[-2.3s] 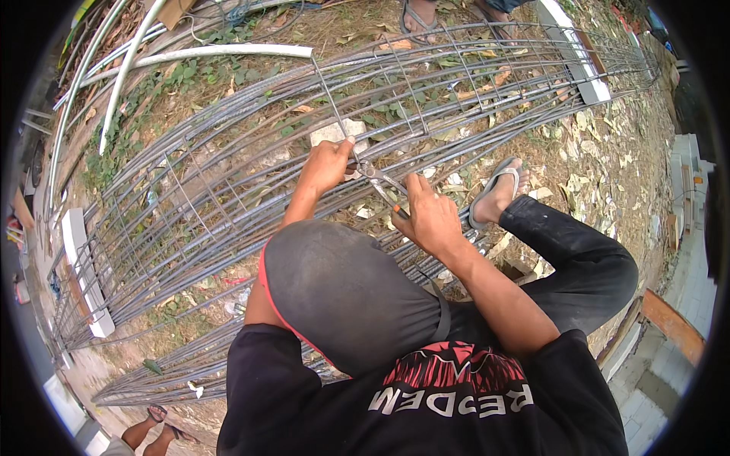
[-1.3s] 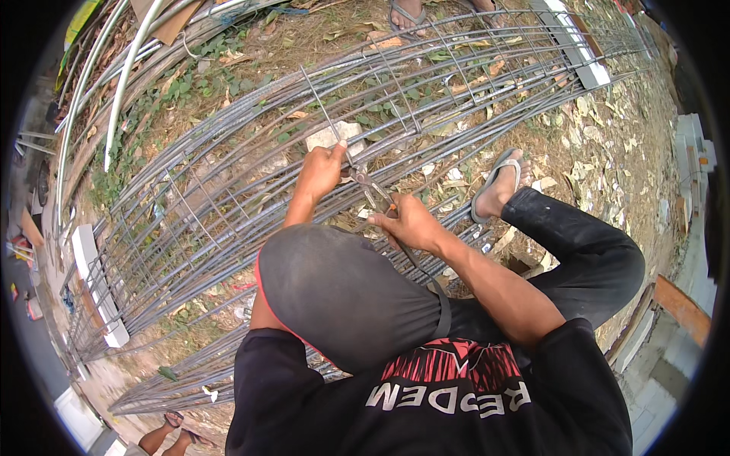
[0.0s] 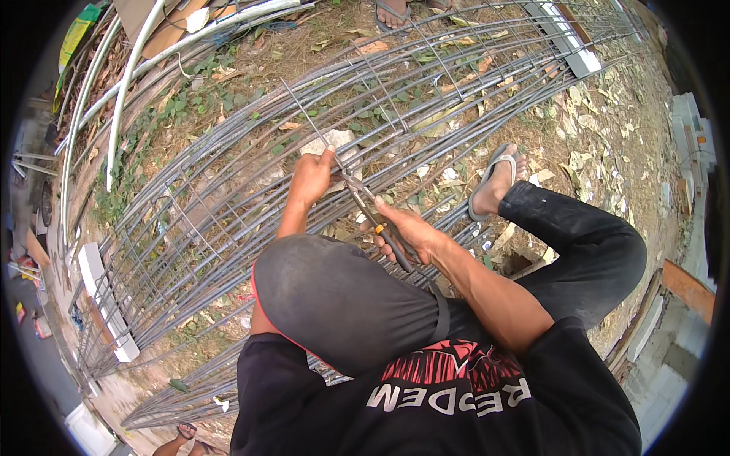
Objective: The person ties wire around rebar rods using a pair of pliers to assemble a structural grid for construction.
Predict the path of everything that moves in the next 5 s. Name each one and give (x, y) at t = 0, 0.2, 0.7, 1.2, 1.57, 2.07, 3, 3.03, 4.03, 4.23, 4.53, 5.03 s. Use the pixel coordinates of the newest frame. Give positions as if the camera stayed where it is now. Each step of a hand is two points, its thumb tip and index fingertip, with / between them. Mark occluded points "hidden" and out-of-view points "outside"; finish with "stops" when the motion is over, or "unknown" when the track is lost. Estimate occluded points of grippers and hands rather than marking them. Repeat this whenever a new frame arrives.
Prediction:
metal pliers with black and orange handles: (376, 222) (372, 200) (368, 194) (370, 200) (368, 221) (374, 225) (478, 220) (476, 208) (249, 196) (289, 147) (291, 141) (215, 66)
left hand: (331, 148)/(333, 174) (330, 153)/(326, 179) (328, 150)/(325, 169) (323, 147)/(326, 167) (319, 149)/(322, 169) (321, 142)/(326, 165) (372, 155)/(365, 151) (365, 159)/(355, 154) (368, 372)/(370, 377) (361, 378)/(366, 383) (348, 392)/(357, 396) (164, 322)/(165, 320)
right hand: (377, 209)/(371, 229) (388, 224)/(402, 199) (382, 216)/(393, 202) (375, 230)/(395, 208) (363, 215)/(360, 239) (369, 220)/(362, 227) (509, 254)/(467, 195) (502, 242)/(457, 186) (277, 187)/(243, 180) (321, 148)/(292, 136) (321, 143)/(297, 127) (208, 85)/(222, 54)

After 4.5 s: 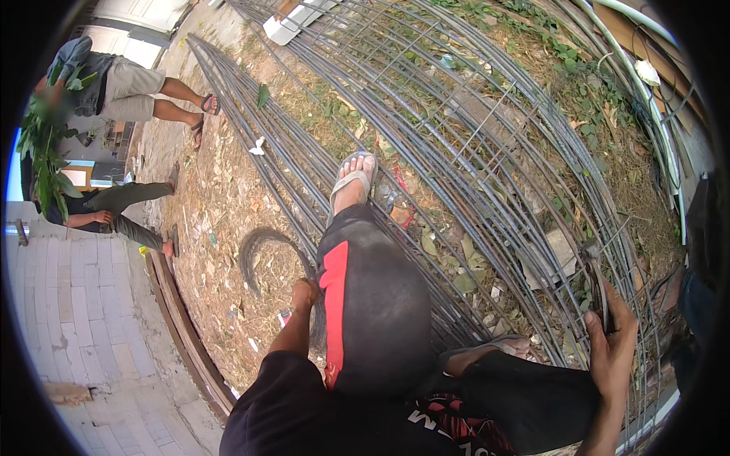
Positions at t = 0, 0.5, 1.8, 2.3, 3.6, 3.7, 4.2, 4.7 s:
metal pliers with black and orange handles: (600, 291) (674, 244) (412, 404) (412, 404) hidden hidden outside (461, 8)
small wooden stool: (436, 408) (436, 408) (436, 408) (436, 408) (430, 395) (437, 396) outside (546, 45)
left hand: (322, 277)/(316, 284) (376, 95)/(376, 92) (470, 99)/(462, 109) (470, 98)/(462, 110) (464, 97)/(452, 109) (460, 92)/(451, 106) (418, 74)/(419, 81) (292, 12)/outside
right hand: (594, 319)/(608, 288) (663, 238)/(678, 233) (355, 381)/(352, 389) (355, 352)/(347, 352) (407, 414)/(415, 403) (415, 416)/(421, 407) outside (394, 34)/outside

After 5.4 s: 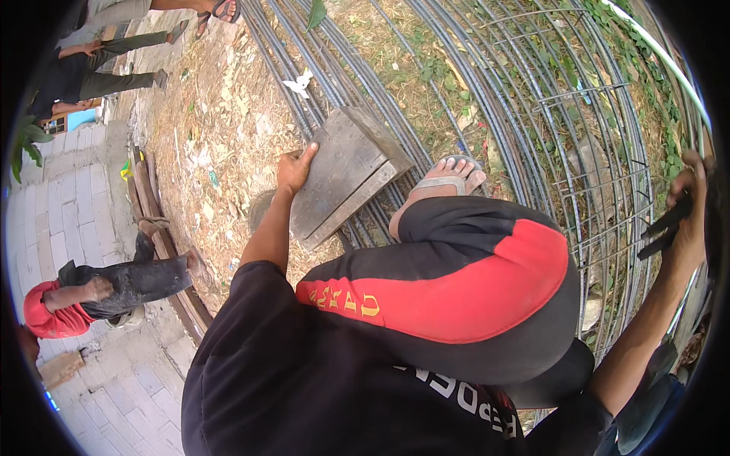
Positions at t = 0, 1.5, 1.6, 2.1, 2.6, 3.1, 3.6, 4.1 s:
metal pliers with black and orange handles: (673, 217) (389, 163) (402, 141) (423, 81) (618, 134) (681, 243) (630, 330) hidden
small wooden stool: (346, 174) (321, 165) (322, 148) (332, 144) (356, 186) (364, 138) (435, 245) hidden
left hand: (318, 144)/(308, 159) (355, 261)/(347, 262) (350, 264)/(341, 268) (286, 169)/(278, 176) (320, 155)/(316, 177) (336, 132)/(334, 144) (512, 138)/(508, 134) (534, 111)/(529, 94)
right hand: (699, 175)/(693, 158) (379, 178)/(363, 149) (380, 155)/(367, 127) (413, 92)/(421, 71) (589, 119)/(593, 98) (689, 219)/(692, 193) (692, 298)/(689, 292) (620, 450)/(618, 443)

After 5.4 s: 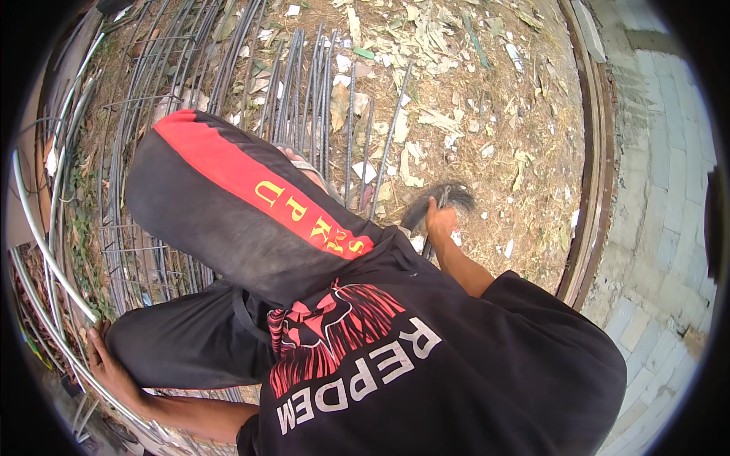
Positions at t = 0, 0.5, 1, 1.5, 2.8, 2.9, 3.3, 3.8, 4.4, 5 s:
left hand: (90, 334)/(97, 323) (93, 334)/(101, 324) (95, 329)/(106, 322) (96, 328)/(108, 323) outside outside/(192, 3) unknown
right hand: (431, 203)/(440, 211) (416, 213)/(419, 214) (422, 213)/(430, 210) (422, 208)/(423, 214) unknown

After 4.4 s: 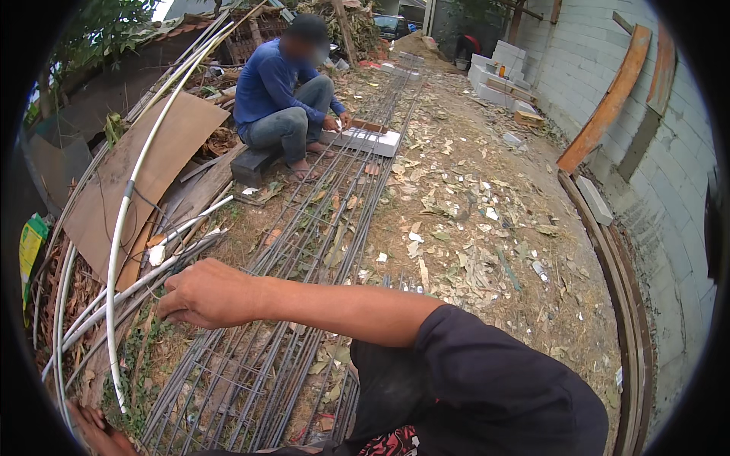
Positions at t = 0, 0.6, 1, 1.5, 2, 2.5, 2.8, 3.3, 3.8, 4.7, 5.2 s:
thin piece of tie wire: (143, 308) (171, 311) (198, 304) (202, 320) (168, 294) hidden hidden hidden hidden hidden (105, 264)
left hand: (71, 401)/(72, 392) (150, 342)/(151, 340) (184, 326)/(186, 322) (195, 322)/(205, 331) (178, 314)/(189, 314) (76, 371)/(81, 370) (68, 380)/(78, 388) (77, 382)/(84, 385) (67, 372)/(77, 377) (62, 364)/(71, 371) (129, 243)/(138, 236)
right hand: (181, 328)/(174, 319) (211, 293)/(210, 287) (215, 289)/(210, 283) (210, 316)/(206, 306) (180, 269)/(160, 252) (271, 349)/(267, 341) (292, 351)/(290, 347) (274, 336)/(280, 318) (295, 320)/(296, 313) (344, 422)/(340, 414) (346, 247)/(328, 227)

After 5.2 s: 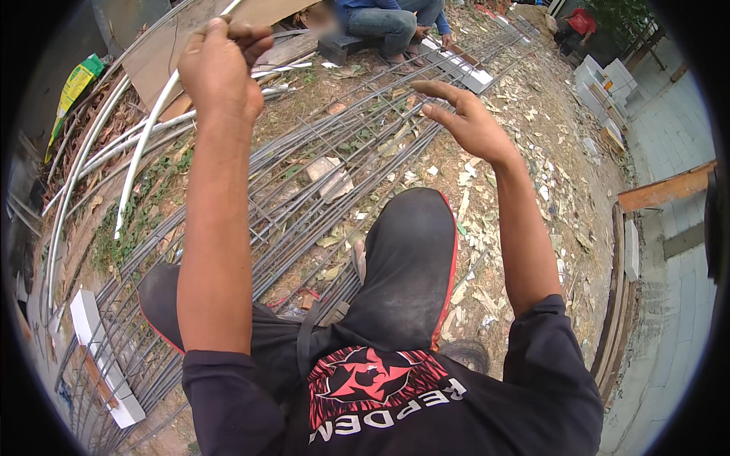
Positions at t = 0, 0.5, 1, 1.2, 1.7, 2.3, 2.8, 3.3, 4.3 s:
thin piece of tie wire: (182, 34) (338, 167) (329, 187) (327, 193) (321, 207) (315, 210) (314, 205) (309, 196) (313, 201)
left hand: (219, 20)/(231, 20) (274, 184)/(267, 194) (272, 202)/(272, 211) (303, 188)/(300, 195) (306, 189)/(297, 197) (311, 201)/(300, 207) (312, 200)/(303, 203) (310, 202)/(302, 205) (315, 201)/(307, 200)
right hand: (427, 107)/(416, 85) (414, 142)/(401, 151) (345, 243)/(346, 250) (346, 231)/(345, 237) (336, 218)/(333, 225) (323, 214)/(319, 218) (319, 205)/(316, 209) (320, 190)/(320, 189) (321, 206)/(324, 204)

